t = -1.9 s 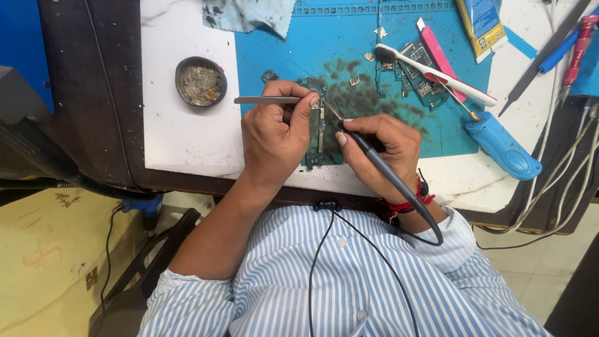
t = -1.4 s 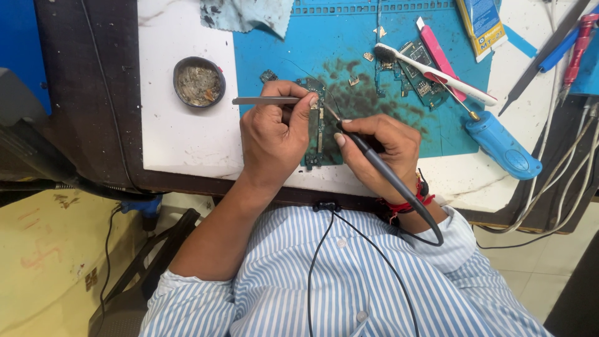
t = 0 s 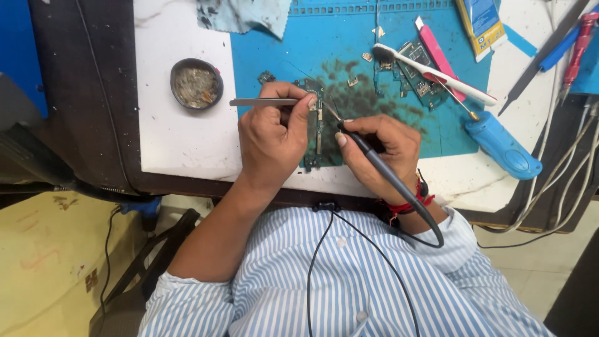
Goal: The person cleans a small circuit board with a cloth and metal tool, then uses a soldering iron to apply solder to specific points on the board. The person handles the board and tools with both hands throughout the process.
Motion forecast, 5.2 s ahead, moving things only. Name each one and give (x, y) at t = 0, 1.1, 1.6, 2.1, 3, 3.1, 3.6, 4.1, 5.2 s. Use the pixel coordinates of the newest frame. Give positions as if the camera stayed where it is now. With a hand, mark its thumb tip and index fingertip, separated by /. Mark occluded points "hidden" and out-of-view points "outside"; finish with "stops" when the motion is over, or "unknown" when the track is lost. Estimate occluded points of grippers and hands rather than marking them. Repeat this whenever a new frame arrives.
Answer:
black soldering iron: (377, 162) (387, 165) (379, 168) (381, 171) (390, 156) (385, 165) (388, 148) (381, 149) (382, 150)
right hand: (345, 137)/(350, 126) (351, 142)/(360, 137) (346, 150)/(353, 143) (347, 150)/(355, 144) (362, 128)/(371, 126) (362, 135)/(368, 132) (353, 129)/(359, 123) (347, 130)/(353, 124) (347, 130)/(353, 122)

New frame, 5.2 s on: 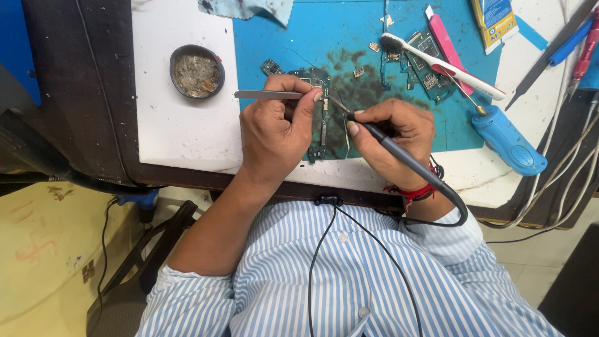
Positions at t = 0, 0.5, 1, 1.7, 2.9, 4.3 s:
metal tweezers: (276, 95) (278, 94) (229, 106) (234, 131) (297, 111) (297, 112)
black soldering iron: (390, 145) (393, 141) (354, 179) (494, 104) (400, 164) (396, 172)
green L-shaped circuit board: (321, 99) (323, 101) (337, 108) (337, 108) (339, 92) (341, 90)
left hand: (317, 90)/(307, 90) (318, 90)/(308, 89) (268, 95)/(255, 87) (281, 120)/(268, 108) (331, 105)/(324, 102) (333, 105)/(325, 102)
right hand: (355, 124)/(361, 116) (355, 116)/(361, 104) (342, 159)/(329, 142) (489, 59)/(460, 46) (362, 132)/(372, 126) (358, 136)/(369, 129)

